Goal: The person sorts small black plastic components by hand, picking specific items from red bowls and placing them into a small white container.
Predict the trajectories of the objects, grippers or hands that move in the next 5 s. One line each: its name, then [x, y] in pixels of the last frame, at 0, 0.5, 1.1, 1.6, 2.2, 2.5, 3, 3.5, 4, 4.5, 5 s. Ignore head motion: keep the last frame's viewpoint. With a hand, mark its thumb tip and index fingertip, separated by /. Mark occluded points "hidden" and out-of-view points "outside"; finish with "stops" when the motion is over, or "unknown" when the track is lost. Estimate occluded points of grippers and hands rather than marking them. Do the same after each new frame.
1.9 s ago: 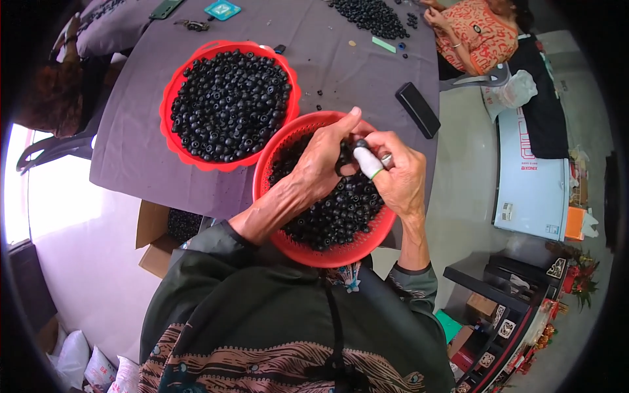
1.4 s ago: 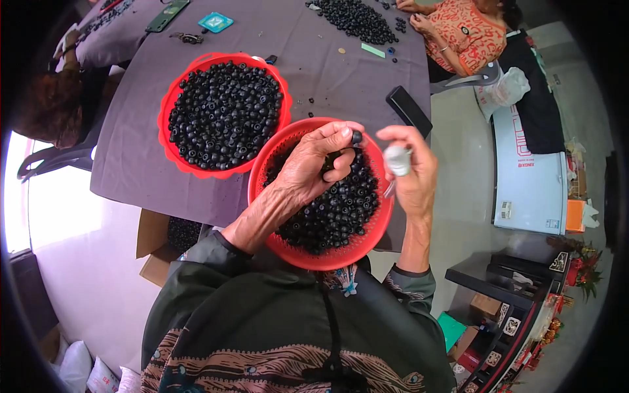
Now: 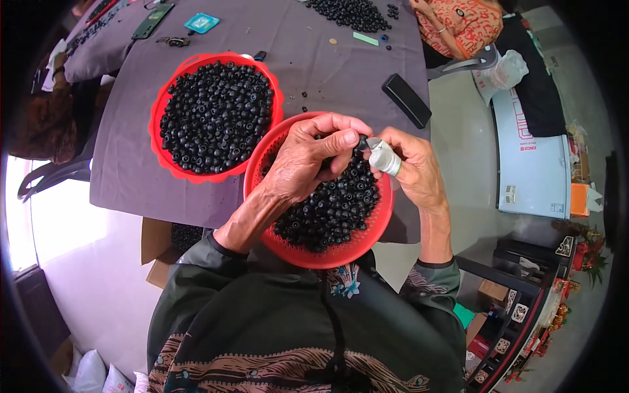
small knife wrapped in white tape: [376, 144] [386, 151] [383, 152] [383, 152] [377, 149] [391, 151] [386, 150] [380, 152] [383, 149] [379, 156] [339, 177]
left hand: [352, 132]/[364, 131] [358, 136]/[366, 134] [359, 138]/[365, 136] [360, 139]/[368, 138] [360, 135]/[368, 136] [362, 134]/[371, 135] [364, 136]/[372, 138] [363, 135]/[371, 138] [362, 132]/[369, 138] [333, 126]/[341, 138] [327, 128]/[338, 130]
right hand: [372, 153]/[373, 158] [355, 166]/[392, 157] [352, 163]/[377, 150] [350, 162]/[390, 155] [352, 154]/[373, 147] [353, 163]/[384, 153] [348, 167]/[385, 154] [353, 155]/[375, 148] [352, 156]/[380, 149] [349, 158]/[372, 154] [345, 175]/[332, 155]

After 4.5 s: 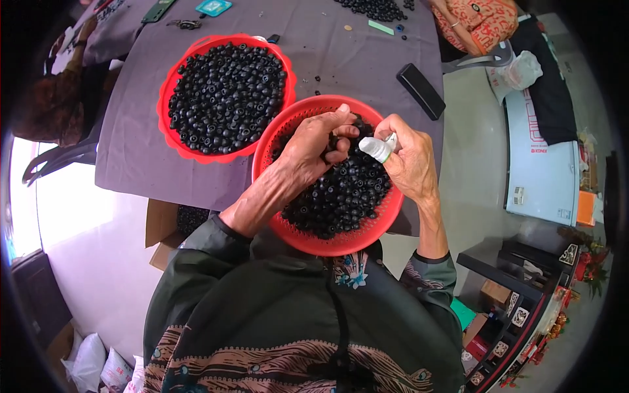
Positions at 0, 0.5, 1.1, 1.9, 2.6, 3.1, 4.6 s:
small knife wrapped in white tape: [391, 141] [349, 162] [399, 134] [415, 135] [403, 133] [399, 131] [407, 133]
handful of black plastic beads: [332, 143] [332, 141] [346, 147] [338, 147] hidden hidden [346, 148]
left hand: [344, 109]/[352, 122] [338, 112]/[349, 114] [362, 113]/[368, 123] [364, 122]/[372, 116] [377, 124]/[388, 118] [376, 119]/[382, 116] [374, 118]/[383, 117]
right hand: [361, 142]/[384, 139] [355, 160]/[343, 139] [373, 134]/[376, 120] [378, 136]/[392, 119] [364, 156]/[410, 138] [364, 148]/[398, 135] [372, 144]/[409, 139]

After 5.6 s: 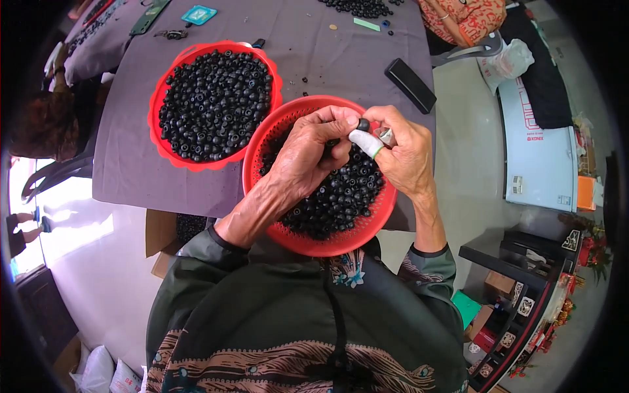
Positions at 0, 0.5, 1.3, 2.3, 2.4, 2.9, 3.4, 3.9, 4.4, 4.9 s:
small knife wrapped in white tape: [387, 137] [376, 139] [383, 140] [365, 140] [372, 139] [401, 137] [392, 133] [392, 132] [394, 135] [389, 137]
black plastic bead: hidden hidden hidden hidden hidden [353, 118] [367, 131] [374, 133] stops
handful of black plastic beads: [331, 146] [329, 146] [316, 143] [335, 145] [335, 147] hidden hidden hidden hidden hidden
left hand: [353, 117]/[356, 120] [344, 128]/[352, 127] [325, 117]/[339, 123] [347, 111]/[357, 126] [348, 113]/[359, 124] [346, 117]/[354, 104] [359, 126]/[370, 117] [370, 128]/[376, 122] [372, 126]/[380, 122] [366, 126]/[376, 123]
right hand: [356, 134]/[371, 121] [362, 137]/[368, 128] [359, 142]/[369, 136] [361, 137]/[357, 121] [362, 134]/[361, 120] [376, 132]/[381, 132] [358, 151]/[394, 140] stops

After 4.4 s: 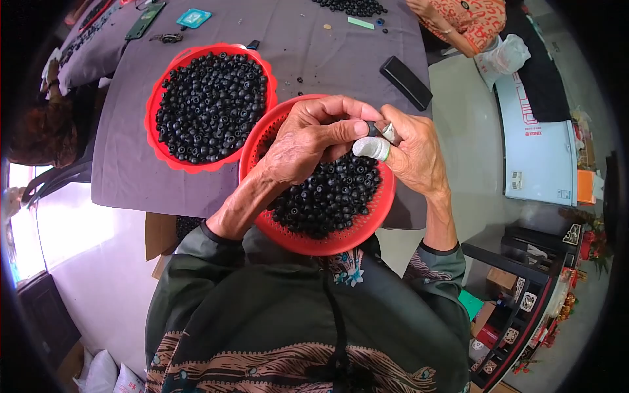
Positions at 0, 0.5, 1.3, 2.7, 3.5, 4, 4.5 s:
small knife wrapped in white tape: [388, 131] [384, 133] [388, 132] [388, 137] [360, 143] [368, 136] [370, 136]
left hand: [366, 123]/[374, 119] [361, 123]/[371, 120] [363, 123]/[374, 121] [357, 121]/[365, 120] [348, 127]/[347, 127] [326, 128]/[333, 126] [323, 115]/[334, 120]
right hand: [351, 150]/[392, 134] [352, 149]/[391, 133] [357, 143]/[388, 133] [352, 143]/[380, 133] [356, 140]/[359, 133] [350, 135]/[364, 125] [352, 135]/[364, 138]

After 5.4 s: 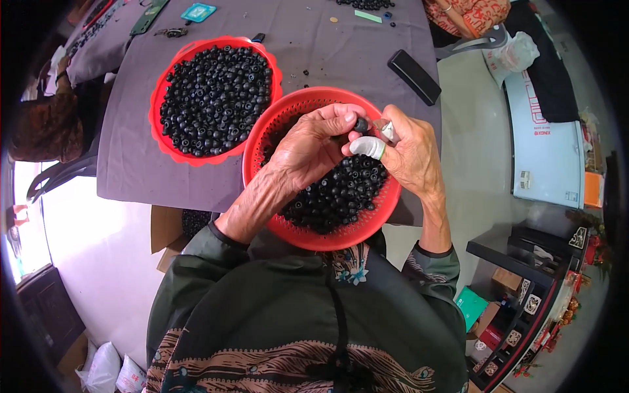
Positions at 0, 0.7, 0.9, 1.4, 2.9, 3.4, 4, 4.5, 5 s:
small knife wrapped in white tape: [387, 129] [387, 127] [387, 128] [382, 129] [389, 127] [391, 131] [383, 113] [391, 113] [394, 122]
black plastic bead: hidden hidden hidden hidden hidden hidden [341, 92] [356, 78] [361, 93]
left hand: [348, 113]/[363, 113] [360, 109]/[369, 112] [360, 111]/[369, 112] [360, 113]/[367, 115] [351, 112]/[359, 113] [327, 118]/[336, 110] [334, 77]/[346, 78] [346, 84]/[355, 73] [344, 89]/[353, 87]
right hand: [351, 143]/[389, 135] [349, 142]/[392, 130] [349, 141]/[393, 129] [353, 134]/[389, 129] [357, 131]/[390, 127] [367, 131]/[393, 135] [352, 105]/[369, 95] [367, 95]/[372, 86] [367, 106]/[370, 85]

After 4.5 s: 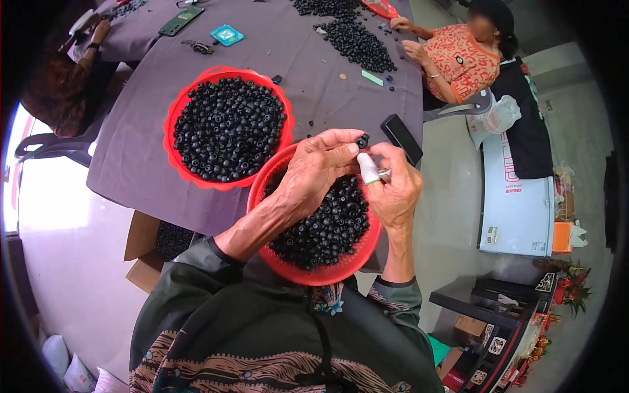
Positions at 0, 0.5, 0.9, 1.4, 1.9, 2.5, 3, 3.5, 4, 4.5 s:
small knife wrapped in white tape: [384, 174] [386, 182] [396, 184] [391, 175] [389, 171] [387, 175] [387, 178] [382, 181] [388, 180] [383, 181]
black plastic bead: [362, 141] [364, 155] [365, 161] [374, 161] [375, 165] [375, 170] [376, 172] stops
left hand: [354, 145]/[361, 137] [353, 150]/[359, 149] [360, 154]/[365, 156] [366, 156]/[376, 151] [364, 160]/[375, 153] [368, 161]/[377, 162] [368, 164]/[376, 165] stops
right hand: [367, 156]/[374, 150] [366, 166]/[374, 150] [366, 174]/[379, 162] [359, 182]/[386, 176] [355, 177]/[390, 176] [355, 180]/[386, 178] [356, 182]/[386, 180] stops

